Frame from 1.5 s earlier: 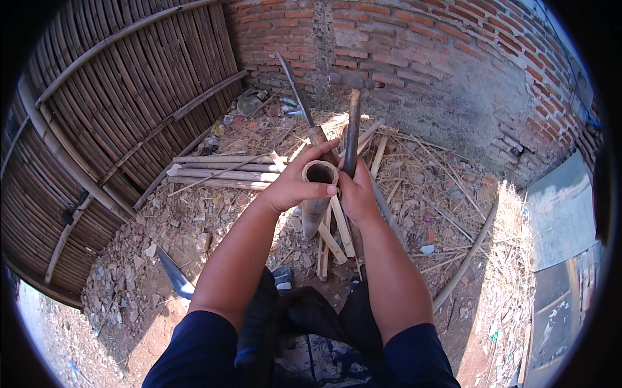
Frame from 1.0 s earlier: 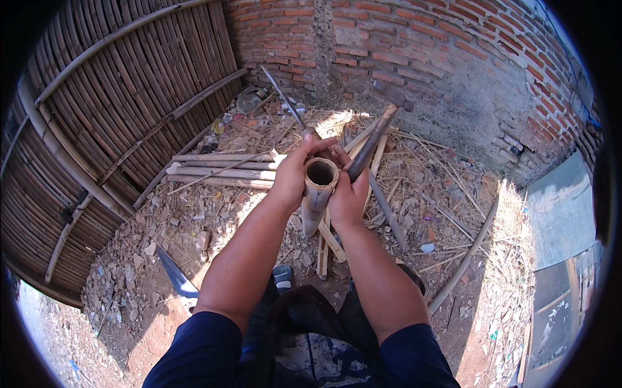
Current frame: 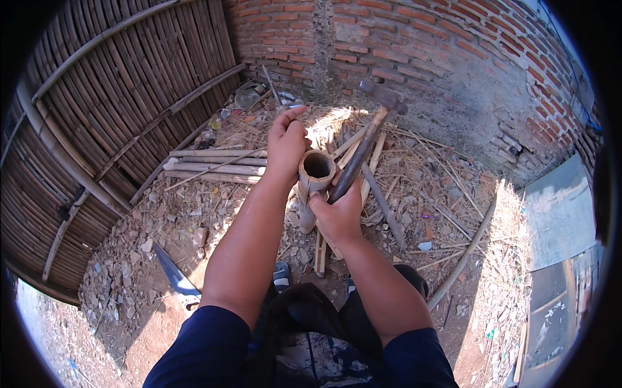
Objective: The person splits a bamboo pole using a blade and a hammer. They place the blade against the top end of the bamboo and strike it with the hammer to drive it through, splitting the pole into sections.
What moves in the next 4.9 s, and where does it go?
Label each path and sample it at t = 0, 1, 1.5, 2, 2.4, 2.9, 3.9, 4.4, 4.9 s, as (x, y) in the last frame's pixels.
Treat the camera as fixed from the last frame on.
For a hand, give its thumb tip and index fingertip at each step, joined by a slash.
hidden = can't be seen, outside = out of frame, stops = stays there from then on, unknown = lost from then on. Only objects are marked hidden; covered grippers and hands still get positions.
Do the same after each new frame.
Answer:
hollow bamboo pole: (312, 190) (317, 178) (318, 181) (316, 182) (317, 183) (311, 182) (298, 180) (296, 181) (290, 181)
machete with wooden handle: (279, 102) (280, 149) (284, 152) (287, 153) (289, 152) (285, 148) (270, 150) (271, 154) (265, 151)
hammer with dark wooden handle: (370, 136) (384, 127) (381, 129) (381, 127) (382, 128) (417, 122) (348, 125) (352, 127) (353, 127)
left hand: (300, 124)/(304, 109) (243, 213)/(237, 181) (240, 200)/(240, 177) (247, 197)/(244, 175) (254, 190)/(245, 176) (245, 185)/(229, 181) (243, 188)/(220, 192) (242, 193)/(220, 196) (238, 192)/(214, 198)
right hand: (313, 193)/(329, 170) (316, 166)/(343, 148) (317, 167)/(341, 150) (314, 169)/(341, 157) (315, 167)/(340, 149) (426, 163)/(423, 173) (382, 155)/(389, 162) (385, 161)/(390, 171) (386, 162)/(389, 171)

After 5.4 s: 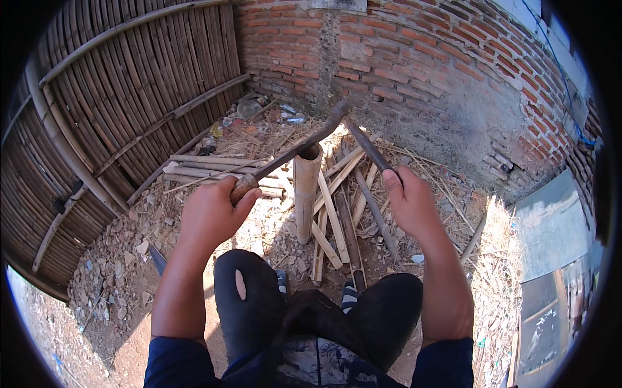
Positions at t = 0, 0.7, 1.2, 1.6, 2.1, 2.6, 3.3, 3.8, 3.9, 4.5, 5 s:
hammer with dark wooden handle: (363, 141) (409, 103) (409, 92) (419, 80) (405, 79) (404, 74) (357, 148) (362, 154) (364, 142) (405, 87) (410, 89)
left hand: (256, 195)/(232, 199) (254, 197)/(228, 204) (254, 192)/(229, 195) (244, 194)/(223, 192) (237, 199)/(224, 196) (239, 202)/(226, 196) (241, 203)/(228, 197) (238, 205)/(226, 198) stops
right hand: (389, 170)/(395, 179) (415, 155)/(406, 164) (419, 144)/(410, 156) (435, 131)/(429, 143) (422, 130)/(420, 142) (418, 128)/(418, 142) (384, 170)/(393, 181) (382, 176)/(389, 183) (388, 171)/(394, 179) (413, 136)/(411, 153) (412, 139)/(409, 158)

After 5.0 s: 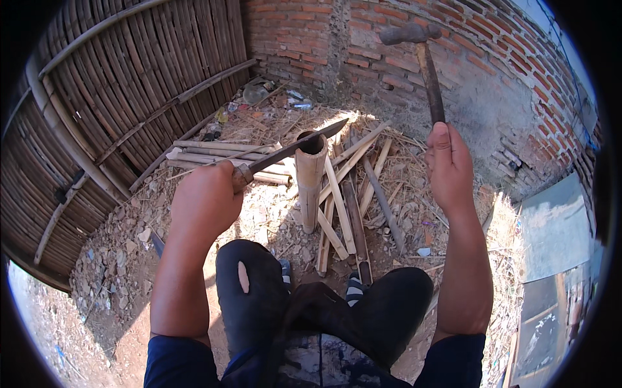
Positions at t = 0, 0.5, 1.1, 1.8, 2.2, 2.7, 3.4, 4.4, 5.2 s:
machete with wooden handle: (285, 152) (292, 144) (292, 144) (293, 143) (293, 143) (292, 146) (290, 147) (293, 153) (301, 154)
hammer with dark wooden handle: (430, 76) (433, 74) (334, 151) (386, 82) (343, 121) (372, 98) (385, 103) (327, 169) (374, 127)
left hand: (240, 192)/(225, 186) (248, 176)/(235, 169) (253, 170)/(240, 164) (248, 172)/(243, 167) (244, 171)/(243, 168) (252, 177)/(242, 172) (251, 176)/(242, 172) (261, 174)/(248, 177) (267, 180)/(256, 183)
right hand: (431, 129)/(426, 149) (432, 130)/(421, 153) (362, 180)/(375, 190) (394, 144)/(395, 161) (369, 163)/(381, 177) (386, 159)/(390, 173) (378, 168)/(380, 173) (350, 199)/(363, 204) (374, 193)/(380, 199)

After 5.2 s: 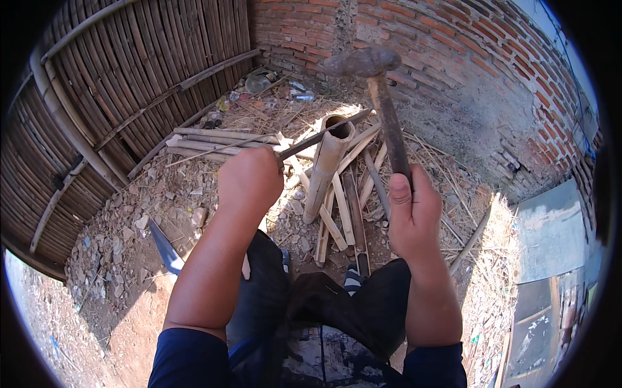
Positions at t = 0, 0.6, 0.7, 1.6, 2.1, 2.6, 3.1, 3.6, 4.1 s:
machete with wooden handle: (312, 141) (317, 145) (314, 148) (309, 151) (302, 152) (304, 151) (300, 152) (316, 141) (321, 141)
hammer with dark wooden handle: (387, 115) (390, 140) (348, 168) (348, 173) (340, 176) (344, 175) (336, 175) (496, 92) (445, 101)
left hand: (277, 165)/(265, 167) (283, 169)/(271, 169) (284, 170)/(272, 168) (290, 175)/(269, 169) (286, 174)/(269, 170) (289, 175)/(269, 170) (289, 177)/(270, 171) (290, 172)/(269, 166) (296, 170)/(276, 164)
right hand: (386, 178)/(390, 185) (381, 195)/(388, 199) (364, 203)/(374, 206) (364, 209)/(373, 208) (354, 212)/(369, 216) (360, 209)/(371, 211) (352, 211)/(366, 216) (488, 145)/(465, 155) (445, 156)/(440, 169)

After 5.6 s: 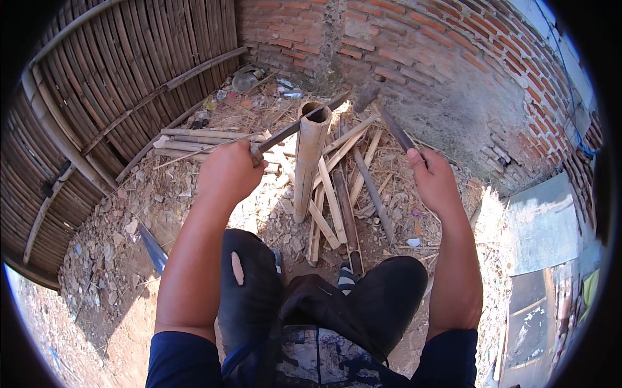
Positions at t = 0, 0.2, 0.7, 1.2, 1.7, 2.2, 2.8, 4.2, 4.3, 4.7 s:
hammer with dark wooden handle: (391, 122) (418, 78) (399, 89) (420, 75) (385, 115) (385, 113) (368, 129) (376, 118) (371, 128) (401, 89)
right hand: (412, 149)/(417, 163) (423, 125)/(421, 140) (402, 134)/(409, 146) (423, 120)/(425, 140) (400, 140)/(408, 152) (401, 138)/(408, 153) (388, 150)/(401, 167) (399, 134)/(406, 148) (393, 146)/(404, 160) (404, 134)/(413, 151)

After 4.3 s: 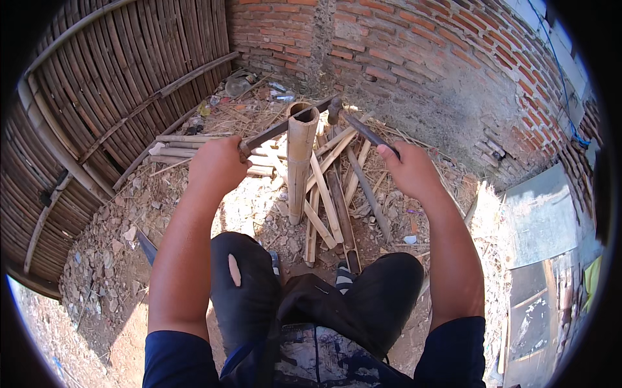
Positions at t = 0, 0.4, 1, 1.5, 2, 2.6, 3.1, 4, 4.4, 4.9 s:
hammer with dark wooden handle: (361, 127) (388, 88) (363, 117) (366, 113) (365, 109) (381, 70) (398, 65) (381, 89) (350, 142) (417, 52)
left hand: (248, 165)/(238, 152) (247, 165)/(237, 154) (263, 171)/(239, 162) (261, 170)/(240, 159) (254, 168)/(234, 156) (256, 170)/(237, 159) (261, 170)/(240, 160) (264, 169)/(241, 160) (259, 167)/(242, 157) (249, 169)/(234, 155)
right hand: (383, 143)/(395, 157) (391, 131)/(402, 148) (386, 138)/(399, 154) (389, 134)/(404, 150) (387, 124)/(403, 140) (400, 107)/(409, 126) (409, 108)/(414, 126) (405, 118)/(412, 137) (371, 157)/(387, 170) (430, 97)/(416, 110)

